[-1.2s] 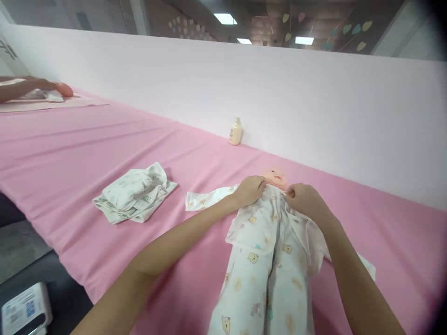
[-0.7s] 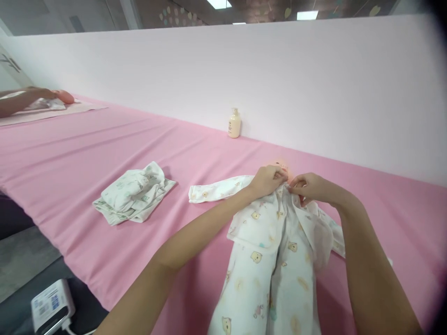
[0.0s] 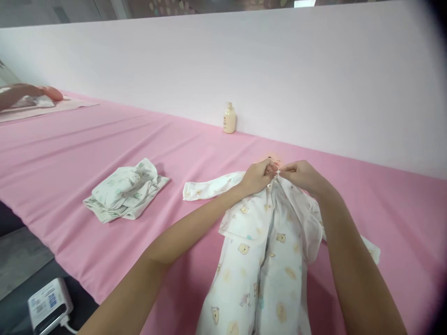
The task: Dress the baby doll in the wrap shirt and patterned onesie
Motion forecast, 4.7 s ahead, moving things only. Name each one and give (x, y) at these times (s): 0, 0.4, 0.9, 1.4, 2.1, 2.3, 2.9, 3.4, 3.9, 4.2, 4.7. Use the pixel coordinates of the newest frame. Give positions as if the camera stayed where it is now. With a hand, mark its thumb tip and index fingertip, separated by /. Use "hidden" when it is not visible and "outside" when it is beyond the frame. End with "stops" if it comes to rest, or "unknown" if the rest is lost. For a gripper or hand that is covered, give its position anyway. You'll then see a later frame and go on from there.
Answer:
left hand: (273, 175)/(277, 172) (272, 174)/(274, 171) (269, 174)/(274, 173) (270, 175)/(272, 170) (265, 181)/(272, 188) (270, 188)/(276, 189) (267, 184)/(275, 187) (274, 184)/(274, 177) (266, 194)/(278, 185) (263, 193)/(268, 184) (267, 206)/(276, 210)
right hand: (282, 175)/(285, 180) (278, 179)/(279, 180) (274, 177)/(275, 179) (272, 180)/(274, 180) (281, 190)/(296, 193) (278, 187)/(294, 192) (280, 186)/(276, 182) (280, 187)/(270, 177) (272, 197)/(275, 190) (270, 196)/(279, 191) (289, 215)/(290, 208)

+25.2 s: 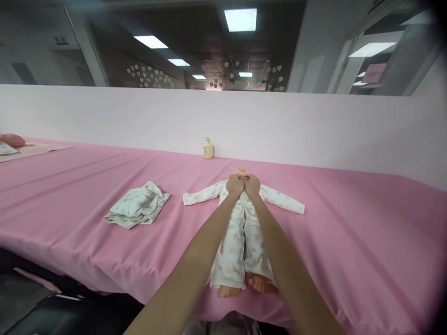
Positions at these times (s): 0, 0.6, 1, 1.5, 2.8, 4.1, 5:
left hand: (241, 178)/(242, 177) (242, 178)/(244, 178) (242, 178)/(244, 177) (243, 188)/(243, 187) (240, 190)/(240, 193) (243, 199)/(243, 201) (191, 198)/(185, 191)
right hand: (247, 177)/(242, 177) (247, 179)/(244, 177) (247, 177)/(245, 178) (248, 188)/(246, 188) (246, 190)/(244, 191) (248, 200)/(247, 200) (309, 197)/(309, 191)

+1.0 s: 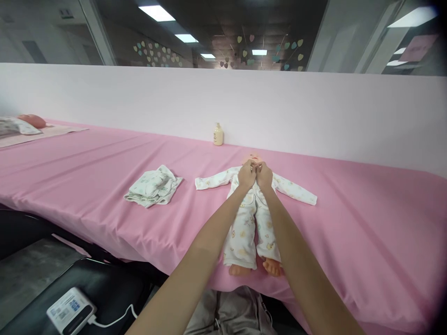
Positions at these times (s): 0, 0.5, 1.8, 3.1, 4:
left hand: (254, 166)/(256, 165) (255, 176)/(255, 175) (252, 178)/(251, 181) (255, 187)/(255, 189) (203, 183)/(197, 175)
right hand: (259, 166)/(257, 166) (260, 177)/(257, 176) (257, 179)/(255, 179) (260, 188)/(258, 188) (324, 189)/(324, 183)

